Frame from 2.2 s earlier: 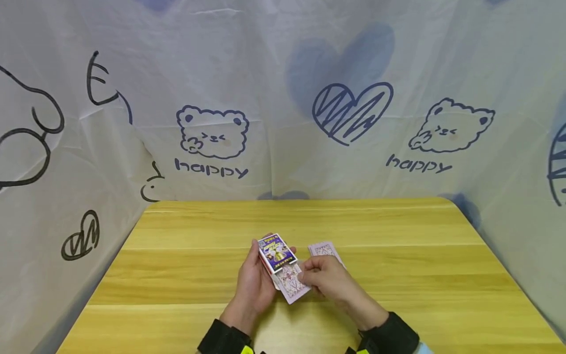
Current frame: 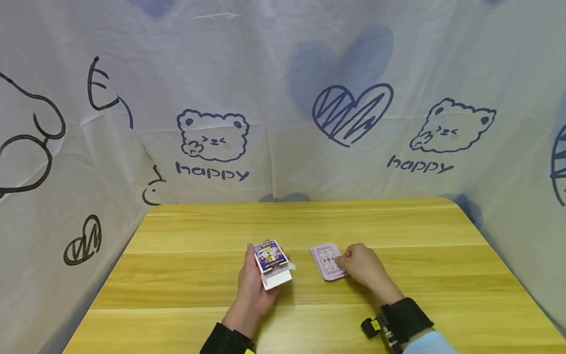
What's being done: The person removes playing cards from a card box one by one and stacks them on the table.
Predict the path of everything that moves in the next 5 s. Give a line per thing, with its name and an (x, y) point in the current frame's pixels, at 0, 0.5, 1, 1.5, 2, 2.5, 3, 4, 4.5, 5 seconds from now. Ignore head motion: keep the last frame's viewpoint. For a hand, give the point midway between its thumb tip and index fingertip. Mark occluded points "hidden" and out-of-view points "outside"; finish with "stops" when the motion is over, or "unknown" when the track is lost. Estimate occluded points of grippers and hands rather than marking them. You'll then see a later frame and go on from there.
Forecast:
pink-backed playing card: hidden hidden hidden hidden (288, 280) (288, 278) (290, 287) (307, 267) (323, 253) (332, 253)
right hand: (337, 259) (337, 258) (331, 251) (297, 271) (294, 271) (296, 273) (294, 277) (311, 259) (328, 246) (337, 246)

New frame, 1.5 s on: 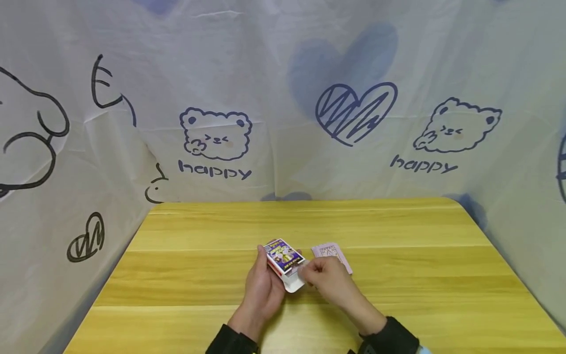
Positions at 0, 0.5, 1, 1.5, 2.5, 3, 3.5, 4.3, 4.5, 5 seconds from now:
purple playing card box: (285, 260) (283, 259) (276, 257) (277, 258) (269, 260) (272, 261) stops
pink-backed playing card: hidden (292, 278) (291, 276) (294, 286) (310, 267) (326, 253) (335, 253) (332, 259) stops
left hand: (268, 240) (264, 240) (259, 238) (261, 239) (254, 241) (257, 241) stops
right hand: (299, 271) (296, 271) (299, 273) (296, 277) (314, 259) (330, 246) (339, 245) (337, 253) stops

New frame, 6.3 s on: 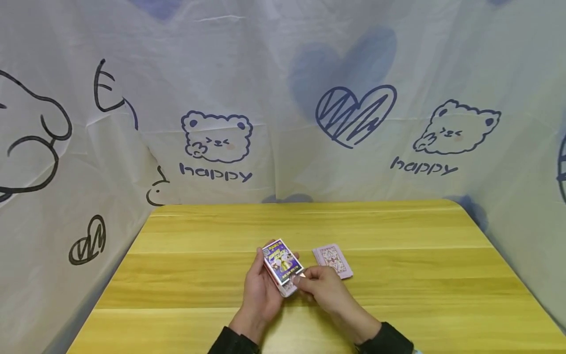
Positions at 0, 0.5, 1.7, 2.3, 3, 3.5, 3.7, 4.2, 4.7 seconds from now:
purple playing card box: (282, 263) (282, 262) (263, 261) (267, 263) (273, 265) (275, 265) (275, 265) (277, 265) (287, 262)
pink-backed playing card: (290, 286) (292, 286) (296, 269) (311, 253) (331, 254) (329, 257) (329, 258) (327, 253) (327, 253)
left hand: (266, 241) (265, 241) (252, 244) (256, 246) (263, 250) (264, 249) (265, 249) (264, 247) (270, 243)
right hand: (294, 279) (294, 277) (303, 268) (320, 252) (339, 251) (339, 257) (338, 258) (336, 253) (305, 269)

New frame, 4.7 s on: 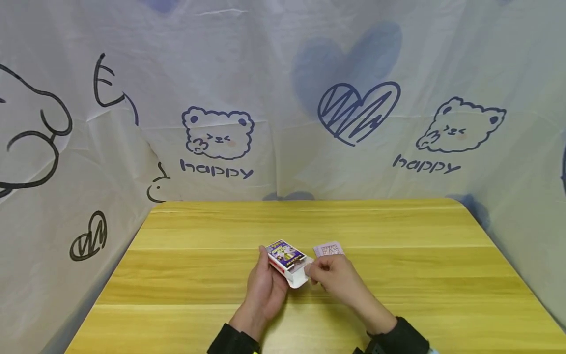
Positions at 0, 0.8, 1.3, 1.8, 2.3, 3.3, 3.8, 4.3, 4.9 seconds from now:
purple playing card box: (287, 260) (288, 257) (283, 256) (273, 254) (275, 256) (277, 256) (277, 257) (279, 257) (289, 258)
pink-backed playing card: hidden (298, 280) (301, 282) (310, 272) (339, 247) (335, 257) (334, 258) (332, 253) (332, 253)
left hand: (271, 241) (271, 239) (266, 237) (257, 238) (258, 240) (261, 239) (260, 239) (262, 239) (270, 239)
right hand: (306, 267) (302, 271) (301, 273) (312, 262) (342, 241) (339, 254) (339, 255) (335, 250) (305, 268)

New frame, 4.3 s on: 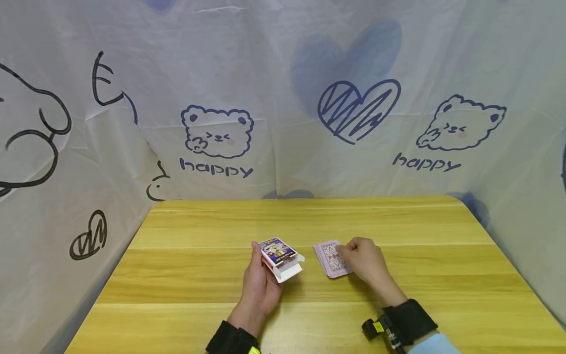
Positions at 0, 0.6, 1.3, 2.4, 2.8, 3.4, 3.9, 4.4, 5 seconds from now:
pink-backed playing card: hidden hidden (300, 277) (330, 249) (336, 251) (337, 255) (335, 257) (335, 257) (331, 253)
right hand: (335, 248) (305, 266) (302, 268) (332, 241) (339, 243) (339, 247) (339, 251) (339, 250) (321, 249)

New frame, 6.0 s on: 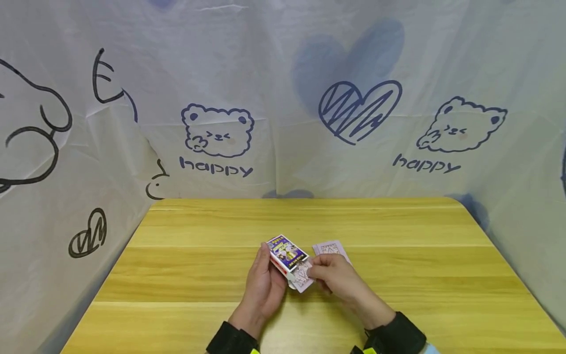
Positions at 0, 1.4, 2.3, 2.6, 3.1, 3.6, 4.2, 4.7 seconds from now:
pink-backed playing card: (301, 276) (334, 257) (333, 258) (333, 258) (330, 254) stops
right hand: (303, 267) (338, 247) (339, 251) (339, 250) (315, 251) (303, 264) stops

